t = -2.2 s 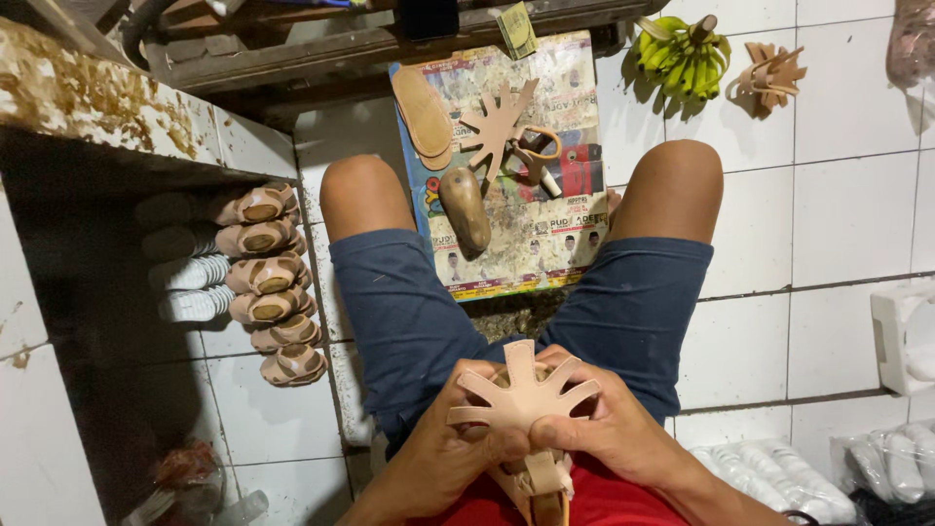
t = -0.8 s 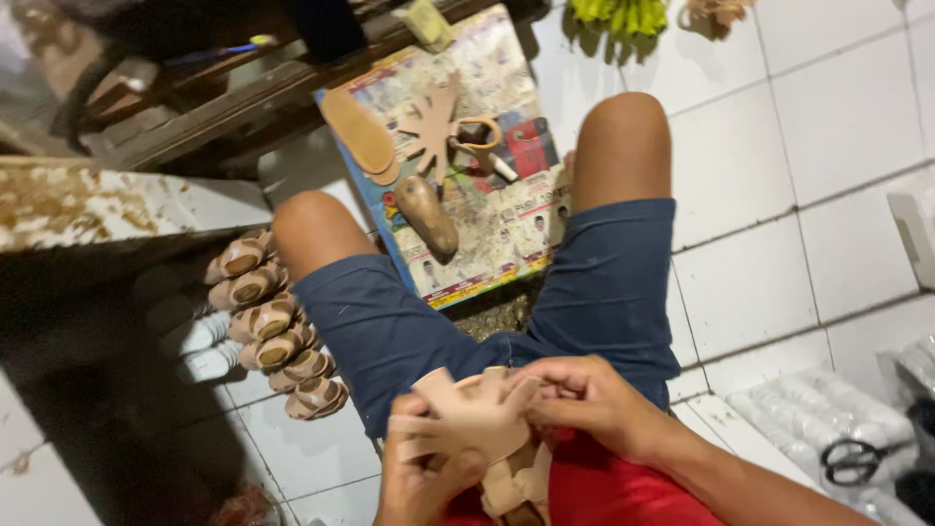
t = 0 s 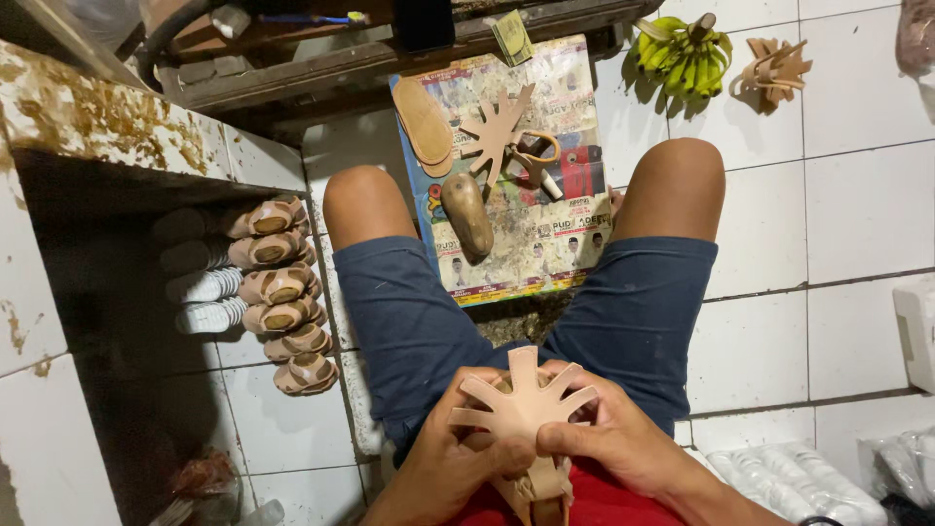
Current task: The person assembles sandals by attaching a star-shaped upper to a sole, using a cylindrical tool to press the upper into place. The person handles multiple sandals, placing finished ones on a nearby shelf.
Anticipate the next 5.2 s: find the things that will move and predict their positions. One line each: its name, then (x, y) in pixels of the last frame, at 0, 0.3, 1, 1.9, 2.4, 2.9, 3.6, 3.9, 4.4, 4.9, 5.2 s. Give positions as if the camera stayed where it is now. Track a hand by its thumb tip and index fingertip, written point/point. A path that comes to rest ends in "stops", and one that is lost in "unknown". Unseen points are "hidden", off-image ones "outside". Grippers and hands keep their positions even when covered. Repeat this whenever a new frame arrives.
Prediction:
beige strappy sandal on a shoe last: (530, 444) (502, 453) (490, 456) (468, 480) (524, 438) (568, 449) (553, 426) (518, 419) (531, 431) (590, 459) (595, 460)
left hand: (521, 449)/(508, 390) (488, 467)/(475, 395) (467, 465)/(452, 393) (432, 468)/(423, 407) (506, 460)/(496, 403) (544, 436)/(529, 404) (504, 398)/(521, 383) (477, 393)/(497, 370) (494, 401)/(505, 383) (545, 416)/(554, 421) (553, 426)/(565, 426)
right hand: (544, 431)/(528, 378) (538, 433)/(534, 420) (545, 423)/(540, 433) (510, 462)/(476, 394) (546, 447)/(521, 355) (596, 435)/(556, 390) (579, 402)/(547, 355) (530, 402)/(507, 358) (560, 415)/(534, 364) (651, 436)/(604, 396) (655, 456)/(607, 405)

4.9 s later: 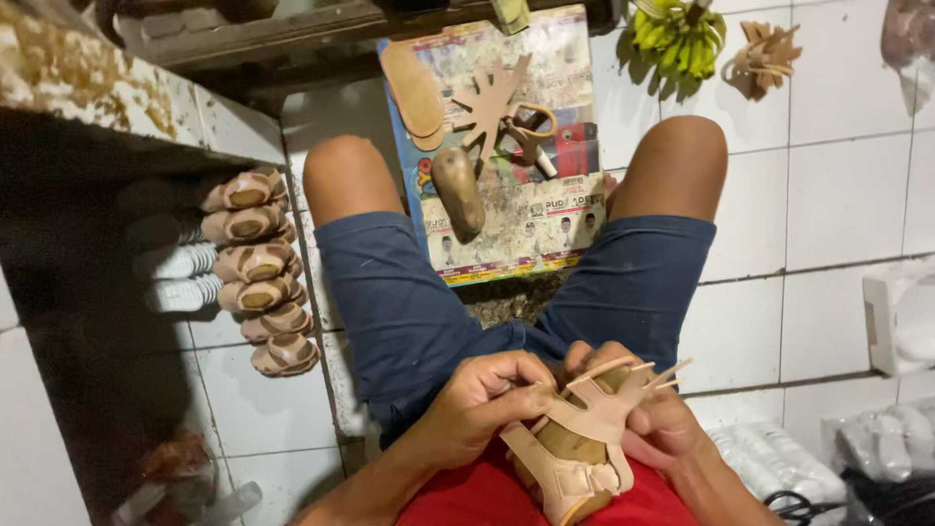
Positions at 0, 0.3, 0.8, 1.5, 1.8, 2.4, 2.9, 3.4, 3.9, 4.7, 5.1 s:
beige strappy sandal on a shoe last: (583, 438) (588, 439) (574, 498) (520, 435) (523, 439) (535, 454) (536, 453) (544, 485) (530, 446) (500, 468) (514, 496)
left hand: (538, 396)/(546, 402) (547, 406)/(558, 406) (567, 514)/(612, 482) (505, 417)/(496, 372) (518, 423)/(508, 380) (530, 452)/(517, 392) (525, 454)/(513, 397) (543, 517)/(531, 445) (518, 461)/(517, 397) (468, 464)/(470, 404) (492, 507)/(498, 434)
right hand: (644, 415)/(596, 377) (648, 435)/(599, 385) (711, 525)/outside (531, 427)/(507, 329) (540, 365)/(555, 359) (529, 368)/(535, 380) (573, 408)/(551, 377) (597, 456)/(566, 446) (596, 389)/(533, 366) (525, 401)/(528, 418) (551, 454)/(428, 371)

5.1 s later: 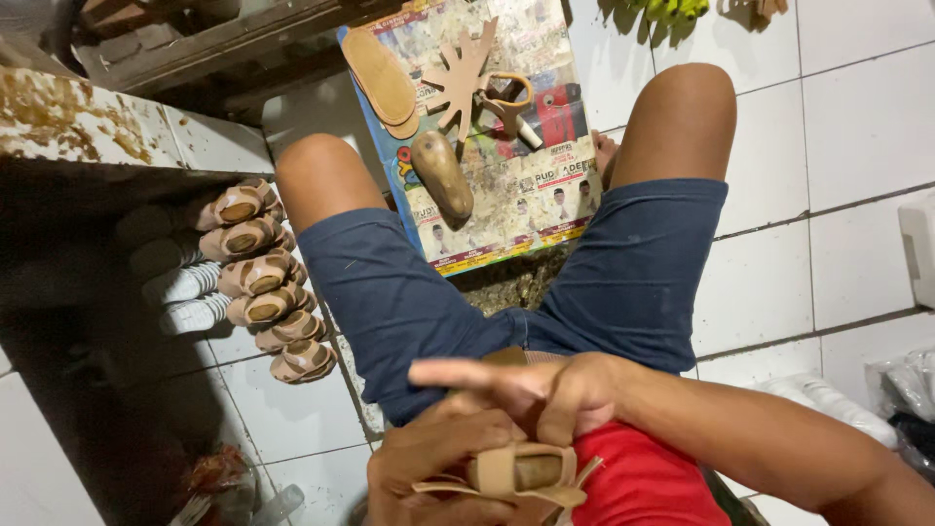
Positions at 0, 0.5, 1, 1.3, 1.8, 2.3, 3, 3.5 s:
beige strappy sandal on a shoe last: (520, 489) (519, 431) (534, 459) (544, 436) (575, 433) (572, 431) (561, 462) (534, 407)
left hand: (500, 502)/(499, 426) (507, 424)/(497, 369) (540, 484)/(541, 420) (552, 453)/(524, 372) (536, 398)/(536, 402) (537, 389)/(549, 318) (534, 434)/(549, 391) (532, 420)/(529, 368)
right hand: (552, 445)/(422, 368) (558, 361)/(560, 359) (558, 422)/(507, 373) (575, 400)/(523, 291) (617, 424)/(584, 359) (609, 436)/(591, 285) (593, 492)/(586, 316) (538, 391)/(538, 262)

